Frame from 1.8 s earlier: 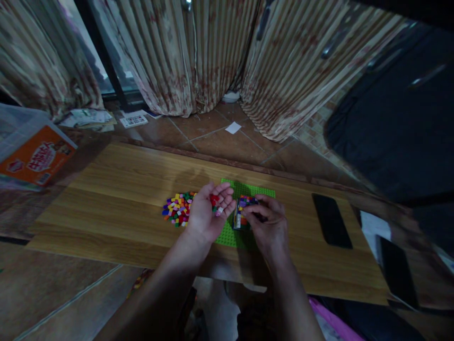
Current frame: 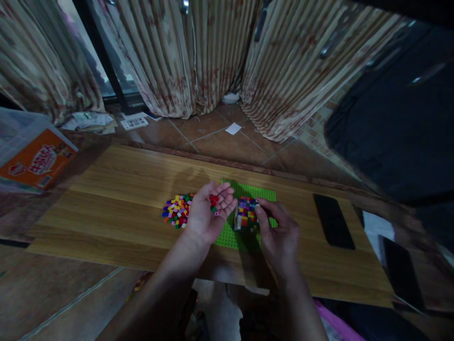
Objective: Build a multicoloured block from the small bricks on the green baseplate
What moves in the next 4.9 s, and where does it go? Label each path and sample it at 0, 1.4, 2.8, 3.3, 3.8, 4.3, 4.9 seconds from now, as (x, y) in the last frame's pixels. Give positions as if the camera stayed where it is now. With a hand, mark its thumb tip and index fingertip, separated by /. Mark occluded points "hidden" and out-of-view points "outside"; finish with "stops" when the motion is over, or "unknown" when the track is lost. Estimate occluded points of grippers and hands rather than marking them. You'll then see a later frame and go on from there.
handful of small coloured bricks: (214, 203) (214, 203) (223, 205) (223, 205) (220, 206) (226, 206) (225, 205)
small pale pink brick: (258, 206) (246, 211) hidden hidden hidden hidden hidden
small purple brick: (216, 213) (217, 214) hidden hidden (241, 210) (256, 207) (251, 212)
left hand: (216, 183)/(227, 185) (217, 185)/(226, 186) (223, 184)/(238, 189) (223, 185)/(237, 189) (223, 192)/(229, 191) (231, 203)/(230, 192) (230, 193)/(232, 189)
right hand: (259, 209)/(254, 202) (250, 211)/(250, 213) (229, 216)/(225, 210) (225, 219)/(222, 219) (244, 212)/(242, 213) (259, 209)/(258, 210) (254, 211)/(253, 213)

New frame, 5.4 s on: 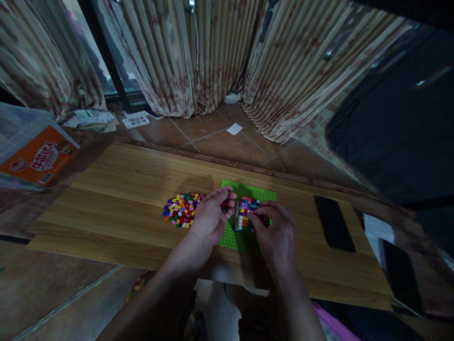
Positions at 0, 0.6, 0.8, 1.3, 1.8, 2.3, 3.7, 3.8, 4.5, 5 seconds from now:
handful of small coloured bricks: (225, 206) (224, 205) (224, 206) (226, 207) (231, 206) (241, 211) (230, 207) (230, 208) (230, 209) hidden
small purple brick: (249, 213) (257, 207) (256, 207) (253, 209) hidden hidden hidden hidden hidden hidden
small red brick: hidden hidden hidden hidden (230, 202) (243, 207) (259, 213) stops
left hand: (230, 192)/(233, 190) (230, 192)/(232, 191) (229, 192)/(232, 191) (231, 191)/(234, 191) (235, 186)/(244, 198) (249, 191)/(247, 212) (241, 194)/(241, 195) stops
right hand: (251, 212)/(253, 215) (258, 209)/(258, 212) (257, 208)/(258, 211) (255, 208)/(255, 213) (263, 206)/(259, 206) (247, 210)/(242, 202) (261, 215)/(258, 215) (260, 215)/(256, 216) (260, 213)/(258, 213) (258, 212)/(259, 212)

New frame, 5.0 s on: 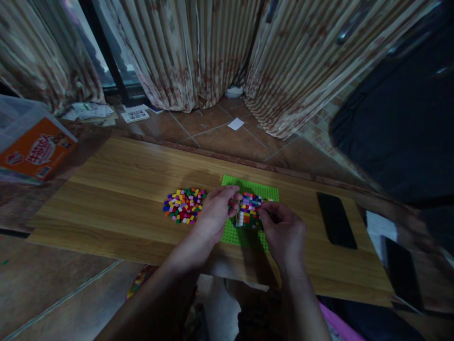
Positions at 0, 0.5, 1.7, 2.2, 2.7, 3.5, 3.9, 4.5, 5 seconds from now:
small red brick: hidden hidden hidden (249, 201) (253, 202) (260, 209) (259, 209) (258, 209) hidden
left hand: (239, 190)/(242, 191) (241, 191)/(243, 194) (247, 187)/(254, 199) (252, 195)/(252, 204) (257, 197)/(255, 205) (228, 194)/(226, 186) (231, 189)/(232, 186) (237, 187)/(237, 187) (245, 198)/(246, 189)
right hand: (260, 208)/(260, 208) (260, 207)/(261, 209) (243, 213)/(241, 204) (252, 207)/(250, 203) (255, 209)/(253, 202) (261, 211)/(262, 209) (260, 210)/(262, 209) (258, 210)/(262, 209) (263, 204)/(260, 199)

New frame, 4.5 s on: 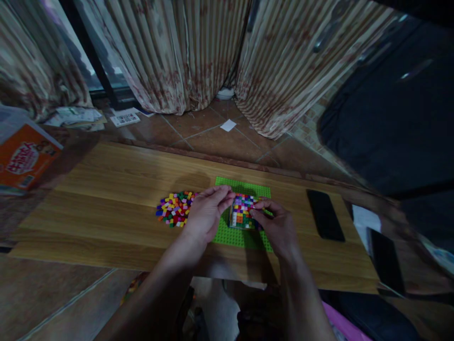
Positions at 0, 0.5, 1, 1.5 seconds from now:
small dark green brick: hidden (232, 197) (241, 203) (259, 199)
left hand: (228, 189)/(229, 189) (236, 199)/(238, 189) (248, 207)/(249, 193) (246, 201)/(246, 193)
right hand: (251, 209)/(254, 209) (254, 204)/(252, 199) (247, 207)/(239, 199) (262, 202)/(259, 200)

